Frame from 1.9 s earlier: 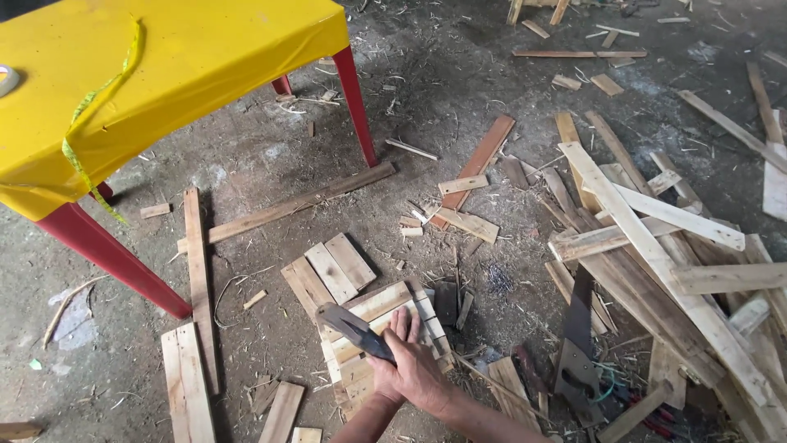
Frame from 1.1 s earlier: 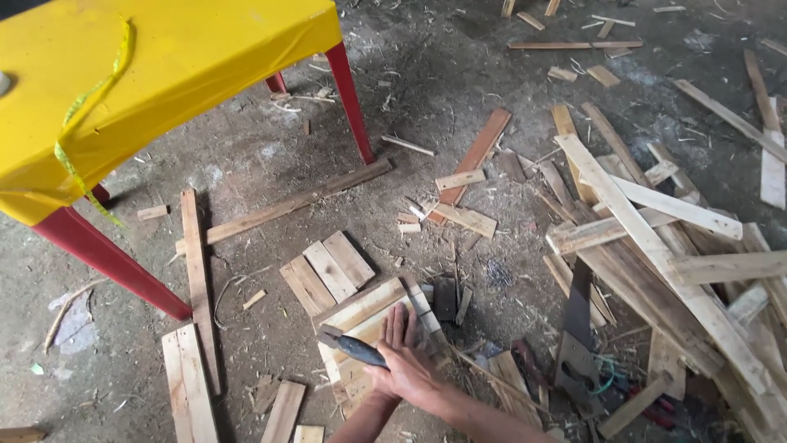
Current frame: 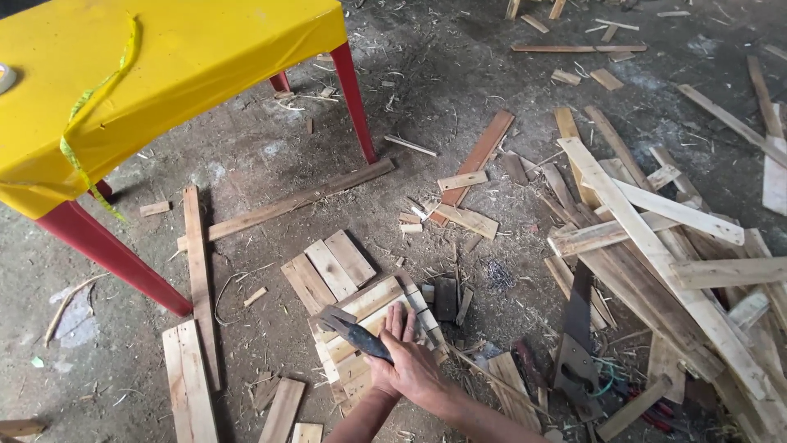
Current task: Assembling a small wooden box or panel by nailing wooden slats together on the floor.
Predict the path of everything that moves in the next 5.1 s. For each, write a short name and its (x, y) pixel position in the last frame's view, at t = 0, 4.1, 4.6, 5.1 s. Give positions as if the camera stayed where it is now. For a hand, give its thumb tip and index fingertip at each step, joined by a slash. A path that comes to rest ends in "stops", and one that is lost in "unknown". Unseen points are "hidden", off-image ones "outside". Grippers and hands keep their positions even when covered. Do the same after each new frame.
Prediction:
claw hammer with dark handle: (359, 336) (529, 412) stops
small metal nails: hidden (512, 279) (524, 280) (529, 297)
right hand: (379, 372)/(377, 350) (511, 274)/(515, 271) (520, 277)/(524, 273) (529, 298)/(529, 297)

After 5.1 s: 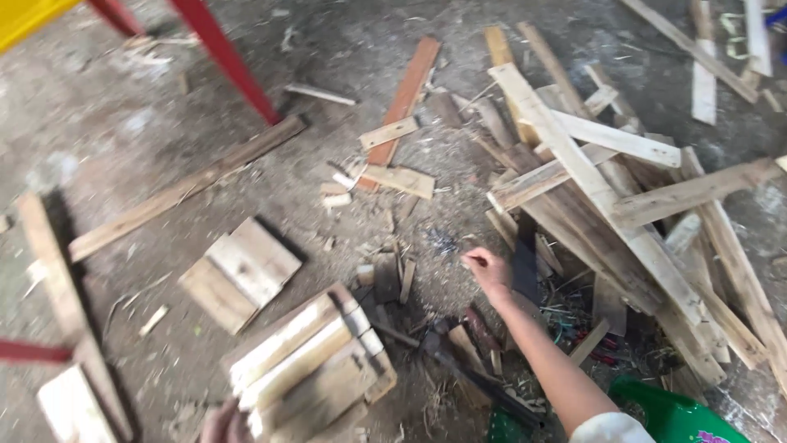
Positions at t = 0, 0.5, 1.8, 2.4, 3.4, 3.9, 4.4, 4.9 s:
small metal nails: (465, 257) (357, 355) (334, 335) (335, 330) (331, 323) (327, 322) (325, 322) (312, 323)
left hand: (244, 406)/(243, 394) (355, 363)/(361, 359) (332, 329)/(329, 327) stops
right hand: (464, 259)/(465, 257) (368, 365)/(367, 363) (355, 353)/(341, 336) (356, 350)/(343, 332) (346, 340)/(317, 296) (348, 372)/(341, 348) (351, 365)/(345, 338) (384, 353)/(378, 347)

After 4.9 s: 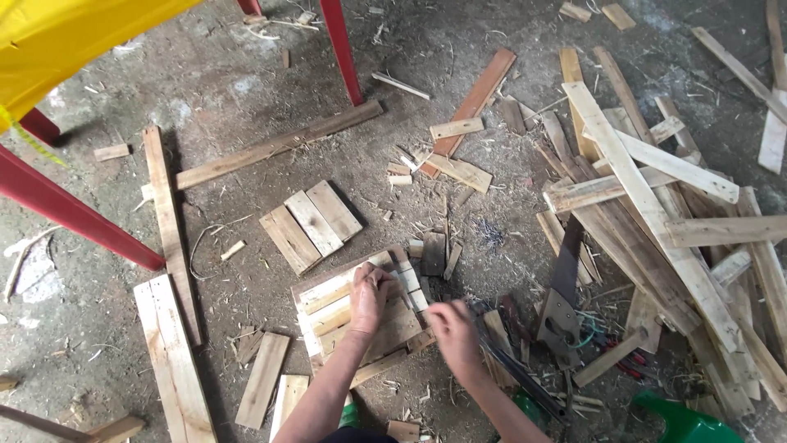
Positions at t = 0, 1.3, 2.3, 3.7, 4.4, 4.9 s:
claw hammer with dark handle: (507, 363) (430, 309) (432, 307) (425, 307) (434, 304) (430, 310)
left hand: (391, 284)/(390, 282) (390, 282)/(388, 280) (394, 291)/(376, 257) (385, 292)/(376, 252) (386, 284)/(385, 275) (390, 280)/(387, 278)
right hand: (434, 318)/(430, 310) (436, 336)/(441, 334) (438, 339)/(446, 326) (435, 333)/(440, 327) (442, 333)/(448, 323) (437, 338)/(443, 323)

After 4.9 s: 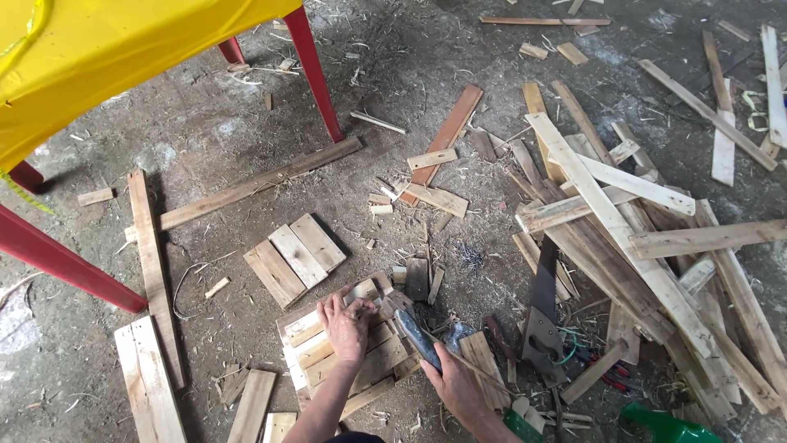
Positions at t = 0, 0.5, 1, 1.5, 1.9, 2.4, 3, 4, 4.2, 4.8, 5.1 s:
claw hammer with dark handle: (416, 336) (417, 339) (420, 339) (410, 332) (409, 326) (410, 324) (411, 325) (409, 320) (406, 322) (408, 313) (413, 313)
left hand: (376, 308)/(373, 307) (378, 309)/(374, 308) (379, 306)/(374, 302) (378, 309)/(372, 305) (376, 308)/(372, 306) (376, 308)/(371, 304) (374, 307)/(369, 297) (389, 320)/(367, 279) (359, 322)/(368, 279) (386, 318)/(367, 276) (387, 314)/(368, 276)
right hand: (425, 364)/(430, 349) (426, 367)/(434, 348) (427, 364)/(432, 358) (420, 359)/(424, 345) (420, 353)/(424, 345) (423, 353)/(427, 340) (423, 354)/(429, 337) (424, 349)/(429, 340) (423, 348)/(430, 344) (424, 340)/(432, 333) (426, 341)/(433, 337)

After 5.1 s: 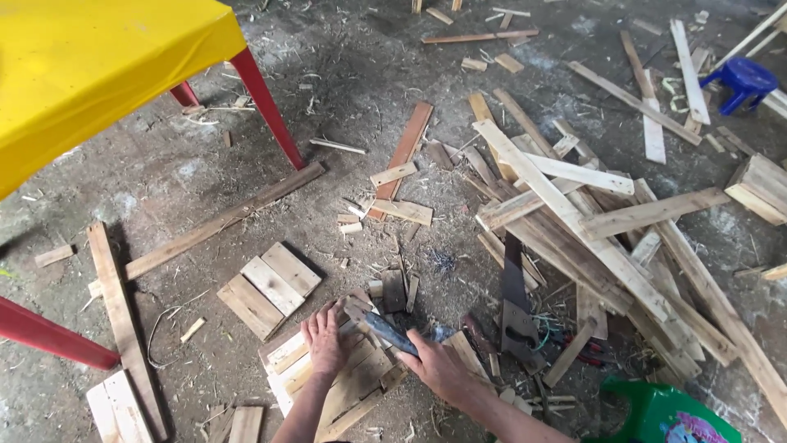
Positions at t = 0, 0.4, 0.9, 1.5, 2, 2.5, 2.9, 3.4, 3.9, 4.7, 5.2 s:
left hand: (364, 336)/(340, 301) (358, 342)/(339, 300) (355, 337)/(336, 304) (347, 347)/(337, 303) (352, 340)/(339, 303) (358, 342)/(340, 303) (351, 343)/(336, 304) (358, 339)/(336, 302) stops

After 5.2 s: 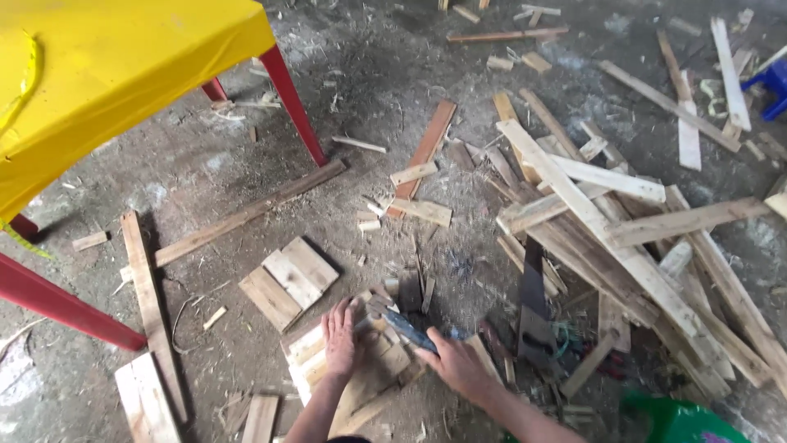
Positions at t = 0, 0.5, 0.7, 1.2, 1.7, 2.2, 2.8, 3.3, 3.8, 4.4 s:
claw hammer with dark handle: (407, 329) (407, 332) (405, 335) (410, 341) (408, 334) (412, 330) (406, 344) (411, 341) (416, 344) (442, 338)
left hand: (375, 338)/(355, 300) (376, 341)/(355, 305) (375, 339)/(356, 302) (376, 339)/(355, 304) (373, 343)/(355, 305) (373, 339)/(356, 305) (383, 341)/(360, 312) stops
right hand: (419, 354)/(428, 349) (420, 356)/(430, 350) (421, 359)/(432, 350) (424, 360)/(431, 350) (421, 357)/(430, 354) (423, 356)/(431, 351) (427, 370)/(435, 361) (430, 367)/(434, 350) (430, 368)/(440, 364) (455, 370)/(461, 369)

